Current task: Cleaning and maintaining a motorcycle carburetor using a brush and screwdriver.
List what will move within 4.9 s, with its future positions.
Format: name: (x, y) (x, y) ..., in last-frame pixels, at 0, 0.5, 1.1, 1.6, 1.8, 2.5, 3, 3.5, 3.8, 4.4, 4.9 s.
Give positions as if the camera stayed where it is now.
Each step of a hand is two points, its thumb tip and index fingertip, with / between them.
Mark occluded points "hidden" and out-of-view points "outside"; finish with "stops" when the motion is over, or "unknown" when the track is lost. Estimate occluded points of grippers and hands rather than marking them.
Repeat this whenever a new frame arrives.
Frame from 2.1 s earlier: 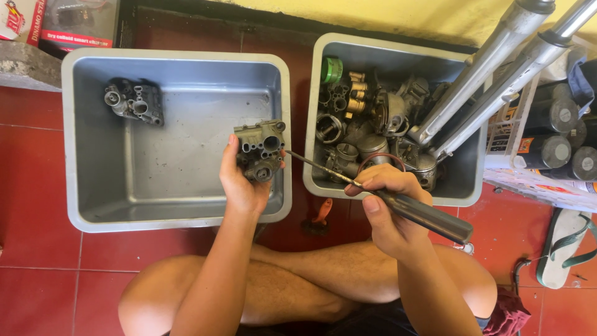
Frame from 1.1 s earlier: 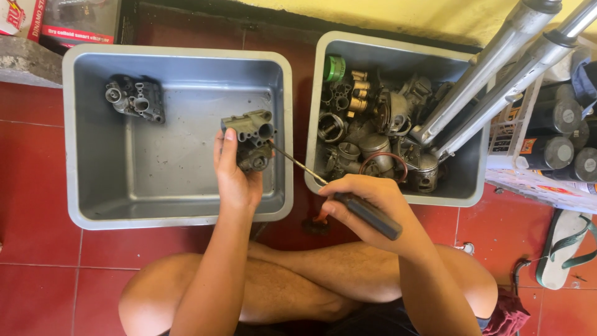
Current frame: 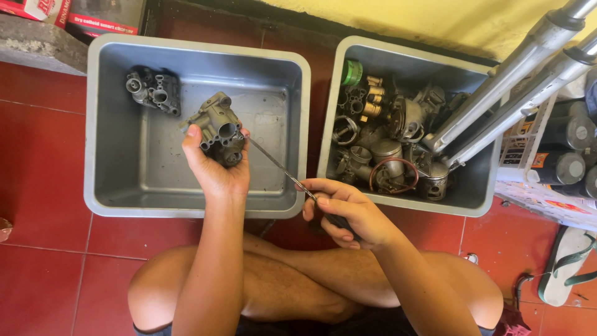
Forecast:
grey metal carburetor body: (217, 128) (222, 129) (227, 126) (239, 127) (242, 128) (242, 131) (241, 132) (249, 130) (265, 133) (257, 132) (243, 131)
long black-handled screwdriver: (312, 197) (315, 199) (315, 196) (314, 194) (320, 195) (320, 196) (330, 197) (317, 201) stops
left hand: (187, 120)/(202, 117) (194, 122)/(207, 118) (208, 120)/(205, 114) (233, 120)/(224, 120) (234, 116)/(227, 117) (231, 116)/(226, 121) (205, 114)/(235, 121) (223, 115)/(231, 120) (259, 126)/(251, 121) (251, 122)/(241, 120) (202, 112)/(233, 121)
right hand: (323, 198)/(302, 187) (328, 200)/(305, 189) (330, 193)/(301, 185) (324, 199)/(308, 183) (329, 204)/(315, 186) (328, 204)/(312, 187) (346, 200)/(322, 187) (332, 203)/(309, 192) (328, 192)/(302, 182) (321, 206)/(308, 189) (334, 206)/(312, 195)

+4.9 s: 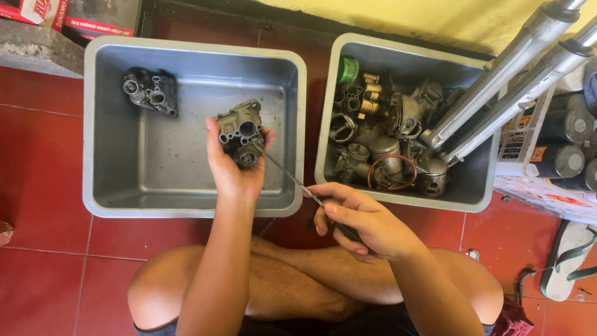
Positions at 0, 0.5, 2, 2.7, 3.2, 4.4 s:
grey metal carburetor body: (241, 133) (248, 132) (265, 134) (258, 136) (252, 137) (251, 137)
long black-handled screwdriver: (319, 202) (319, 202) (315, 177) (314, 181) (312, 191) (303, 182)
left hand: (200, 114)/(231, 122) (217, 116)/(232, 121) (246, 127)/(249, 109) (232, 139)/(236, 118) (227, 143)/(230, 122) (227, 141)/(231, 122)
right hand: (333, 205)/(311, 195) (330, 204)/(309, 192) (318, 196)/(309, 175) (318, 197)/(311, 180) (311, 206)/(304, 184) (307, 197)/(298, 181)

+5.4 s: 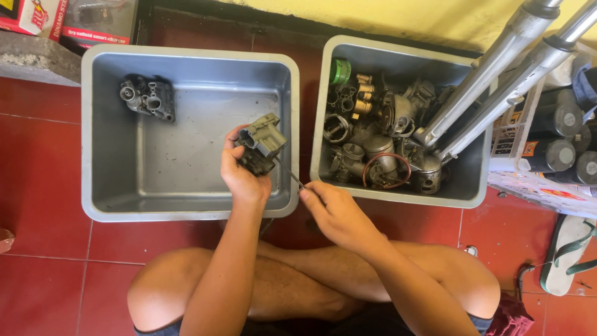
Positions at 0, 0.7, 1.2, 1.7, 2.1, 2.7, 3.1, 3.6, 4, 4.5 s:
grey metal carburetor body: (260, 144) (272, 147) (279, 149) (281, 150) (284, 151) (257, 142) (241, 139) (243, 138) (245, 139) (248, 140)
long black-handled screwdriver: (305, 189) (311, 193) (313, 192) (315, 192) (316, 202) (307, 200) (306, 181) (312, 173) (312, 178) (312, 181)
left hand: (240, 148)/(241, 127) (255, 151)/(259, 126) (264, 154)/(268, 130) (267, 156)/(271, 130) (269, 158)/(274, 133) (234, 142)/(238, 124) (217, 142)/(218, 128) (220, 136)/(221, 124) (223, 137)/(223, 125) (225, 137)/(226, 126)
right hand: (303, 194)/(300, 196) (306, 200)/(314, 197) (307, 194)/(310, 193) (305, 196)/(314, 192) (310, 186)/(304, 194) (303, 179)/(288, 169) (310, 188)/(301, 181) (304, 187)/(310, 164) (303, 189)/(312, 170) (307, 181)/(304, 169)

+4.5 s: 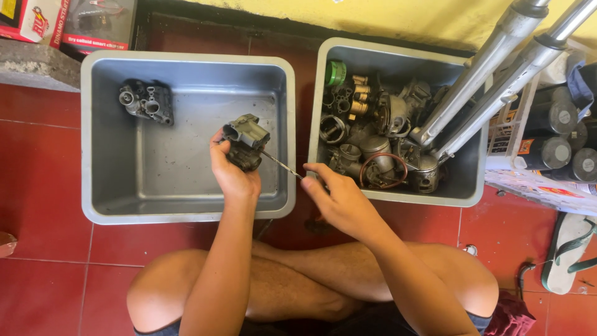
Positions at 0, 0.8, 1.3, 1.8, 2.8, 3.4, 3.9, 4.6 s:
grey metal carburetor body: (245, 142) (252, 142) (246, 141) (246, 141) (251, 141) (255, 143) (247, 142) (272, 165)
long black-handled screwdriver: (309, 181) (308, 189) (304, 194) (310, 189) (313, 179) (309, 182) (344, 190) (321, 194)
left hand: (223, 140)/(224, 129) (232, 142)/(232, 128) (222, 143)/(224, 132) (223, 142)/(224, 128) (225, 132)/(231, 124) (226, 128)/(236, 124) (208, 122)/(229, 130) (235, 139)/(257, 147)
right hand: (304, 182)/(301, 170) (305, 197)/(303, 183) (308, 195)/(293, 179) (320, 185)/(301, 176) (306, 187)/(303, 165) (314, 189)/(309, 183) (342, 203)/(340, 182) (318, 213)/(321, 194)

